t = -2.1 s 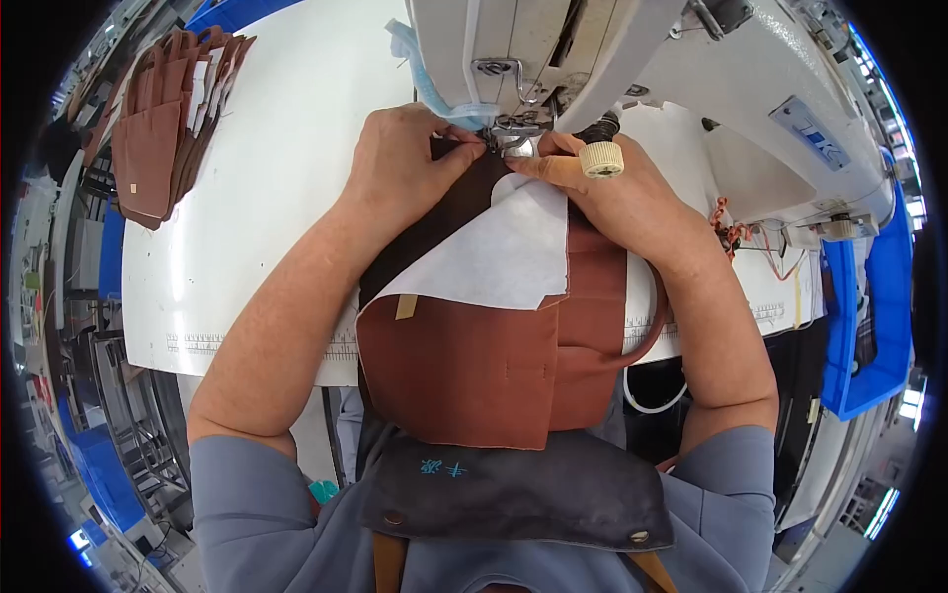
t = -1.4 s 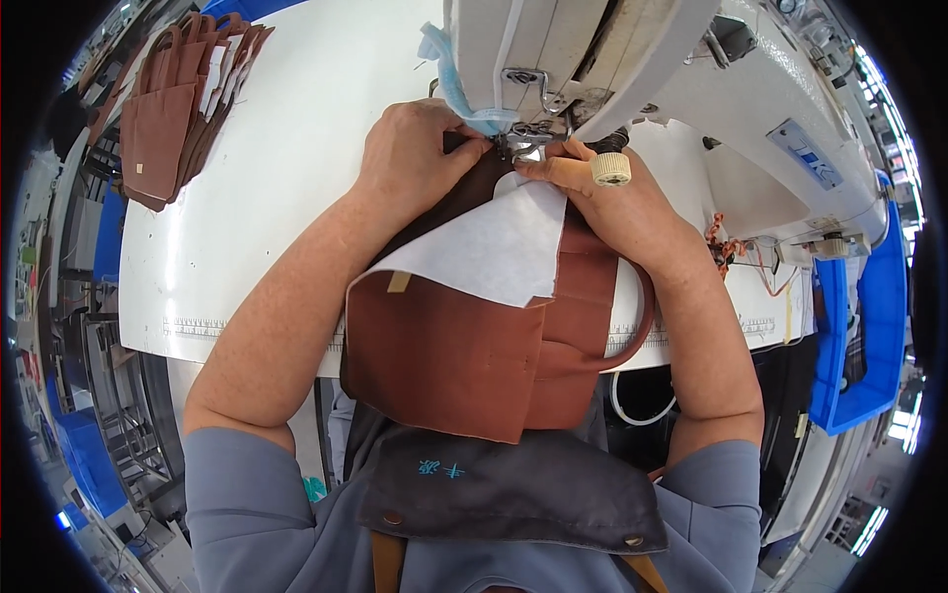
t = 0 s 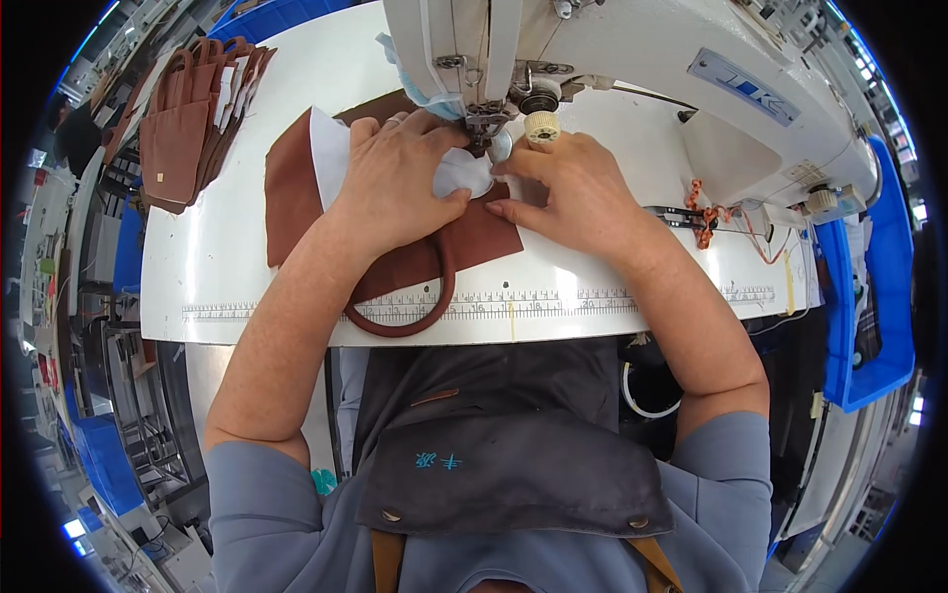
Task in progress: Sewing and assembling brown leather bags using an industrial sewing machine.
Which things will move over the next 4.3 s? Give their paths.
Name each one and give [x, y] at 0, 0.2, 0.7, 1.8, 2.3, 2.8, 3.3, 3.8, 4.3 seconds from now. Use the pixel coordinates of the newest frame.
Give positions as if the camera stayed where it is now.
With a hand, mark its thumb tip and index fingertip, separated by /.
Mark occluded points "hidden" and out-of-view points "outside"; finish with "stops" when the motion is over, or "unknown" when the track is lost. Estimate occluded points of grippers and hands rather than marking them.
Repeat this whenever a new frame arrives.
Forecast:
brown leather bag with white lining: [393, 215] [387, 209] [386, 210] [379, 196] [379, 178] [382, 170] [380, 160] [376, 149] [378, 147]
left hand: [460, 192]/[454, 144] [453, 192]/[457, 138] [449, 195]/[450, 141] [463, 220]/[467, 176] [440, 192]/[463, 162] [459, 179]/[462, 177] [454, 166]/[460, 162] [460, 153]/[465, 151] [460, 153]/[465, 148]
right hand: [505, 211]/[512, 171] [501, 216]/[507, 186] [504, 211]/[498, 191] [502, 204]/[499, 173] [499, 190]/[501, 162] [505, 191]/[497, 177] [504, 188]/[501, 174] [537, 133]/[542, 138] [568, 91]/[542, 117]

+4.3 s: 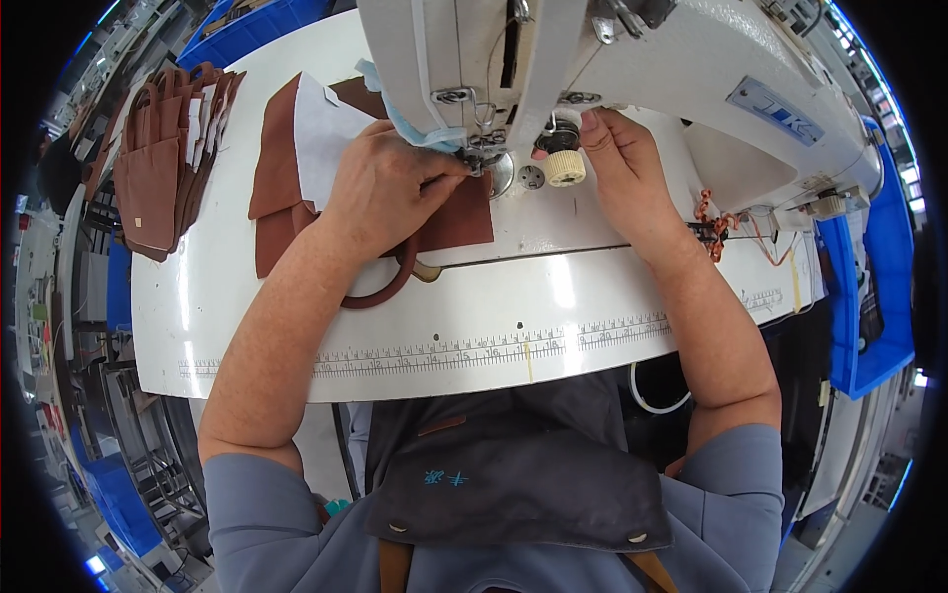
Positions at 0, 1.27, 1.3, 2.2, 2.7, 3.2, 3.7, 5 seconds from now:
brown leather bag with white lining: [363, 178] [285, 358] [291, 337] [363, 314] [364, 327] [381, 402] [391, 436] [369, 337]
left hand: [454, 177]/[459, 171] [193, 243]/[199, 238] [154, 259]/[165, 255] [471, 441]/[461, 400] [301, 283]/[287, 273] [409, 338]/[390, 314] [372, 389]/[349, 392] [429, 238]/[430, 231]
right hand: [575, 106]/[543, 133] [511, 242]/[497, 239] [506, 271]/[480, 265] [439, 235]/[442, 218] [418, 288]/[431, 234] [427, 357]/[432, 318] [454, 384]/[463, 370] [463, 308]/[454, 281]

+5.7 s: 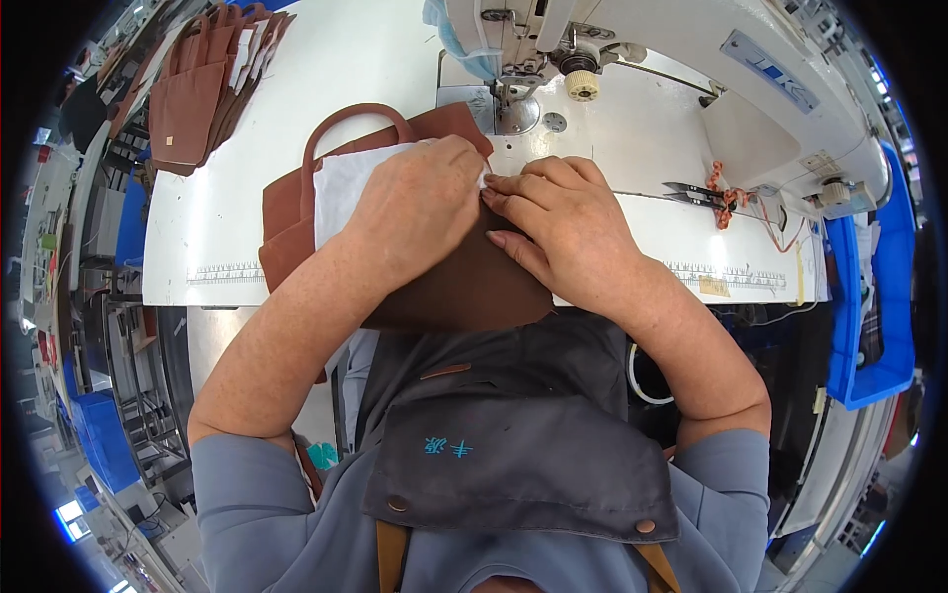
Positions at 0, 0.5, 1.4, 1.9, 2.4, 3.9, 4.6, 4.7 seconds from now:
brown leather bag with white lining: [407, 230] [410, 230] [411, 228] [418, 192] [422, 175] [409, 163] [402, 112] [402, 109]
left hand: [460, 197]/[465, 174] [449, 173]/[469, 149] [466, 157]/[474, 144] [483, 113]/[487, 109] [485, 107]/[486, 105] [480, 182]/[491, 145] [467, 135]/[491, 112] [464, 134]/[488, 109]
right hand: [500, 237]/[499, 204] [504, 238]/[509, 207] [499, 237]/[503, 201] [504, 186]/[517, 152] [501, 187]/[516, 151] [511, 182]/[515, 143] [519, 164]/[526, 125] [518, 160]/[523, 127]

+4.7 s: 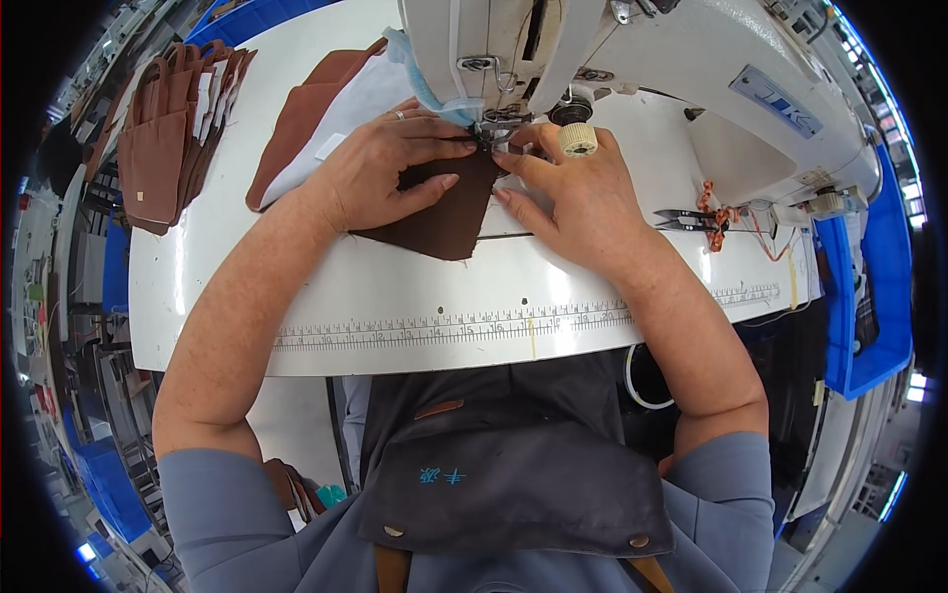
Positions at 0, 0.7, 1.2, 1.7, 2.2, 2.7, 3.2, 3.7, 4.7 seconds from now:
brown leather bag with white lining: [378, 153] [392, 113] [363, 130] [339, 306] [331, 331] [216, 468] [199, 496] [270, 499] [233, 520]
left hand: [445, 174]/[469, 145] [462, 194]/[468, 134] [485, 199]/[461, 126] [412, 254]/[401, 211] [298, 189]/[290, 177] [156, 355]/[153, 307] [145, 477]/[156, 477] [264, 541]/[270, 551] [208, 92]/[172, 91]
right hand: [505, 200]/[508, 162] [509, 202]/[507, 166] [527, 191]/[522, 152] [525, 179]/[515, 146] [430, 300]/[408, 234] [534, 240]/[509, 238] [529, 232]/[515, 228] [521, 238]/[506, 231] [510, 278]/[492, 269]

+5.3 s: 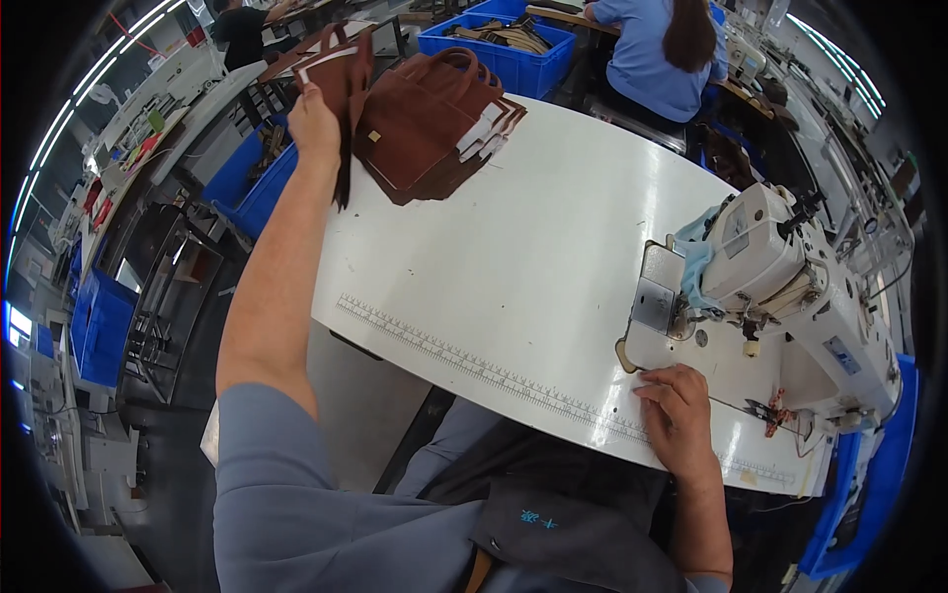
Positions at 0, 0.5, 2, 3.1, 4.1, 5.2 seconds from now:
brown leather bag with white lining: [242, 469] [242, 469] [242, 469] [242, 469] [242, 469] [279, 455]
brown leather bag with white lining: hidden hidden [508, 298] [513, 316] [522, 412] [591, 403]
stack of brown leather bag panels: [430, 126] [427, 133] [416, 145] [354, 200] [353, 191] [353, 191]
left hand: [306, 83]/[326, 89] [383, 85]/[402, 92] [402, 106]/[379, 94] [389, 92]/[364, 72] [563, 325]/[552, 304] [249, 496]/[262, 501]
right hand: [649, 403]/[645, 394] [485, 309]/[466, 284] [604, 205]/[541, 225] [595, 218]/[534, 241] [644, 397]/[625, 358] [658, 349]/[661, 330]

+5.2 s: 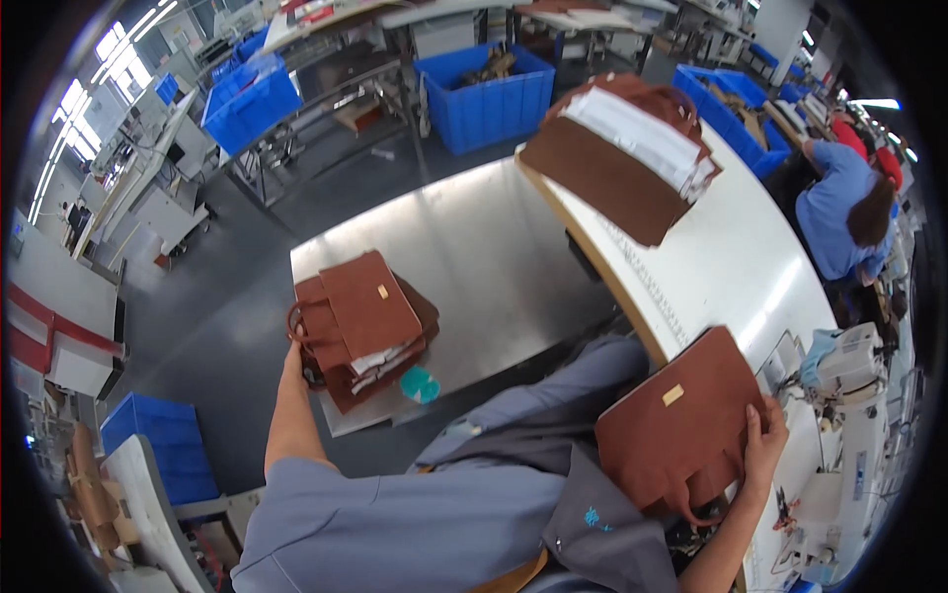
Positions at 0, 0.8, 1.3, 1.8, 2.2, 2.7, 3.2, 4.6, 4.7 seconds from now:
brown leather bag with white lining: [355, 308] [386, 280] stops
brown leather bag with white lining: [684, 423] [688, 423] [694, 475] [699, 481] [712, 506] [726, 477] [716, 486] stops
left hand: [300, 325]/[305, 337] [573, 263]/[581, 226] [743, 436]/[749, 430] [734, 511]/[742, 481] [724, 486]/[736, 480] [730, 453]/[753, 450] [723, 472]/[734, 463] [729, 466]/[734, 456] [728, 465]/[732, 454]
right hand: [755, 407]/[761, 396] [751, 412]/[759, 410] [757, 461]/[766, 462] [747, 487]/[761, 486] [724, 499]/[741, 501] [719, 496]/[739, 492] [715, 509]/[738, 504] [742, 493]/[750, 500] [741, 493]/[750, 501]

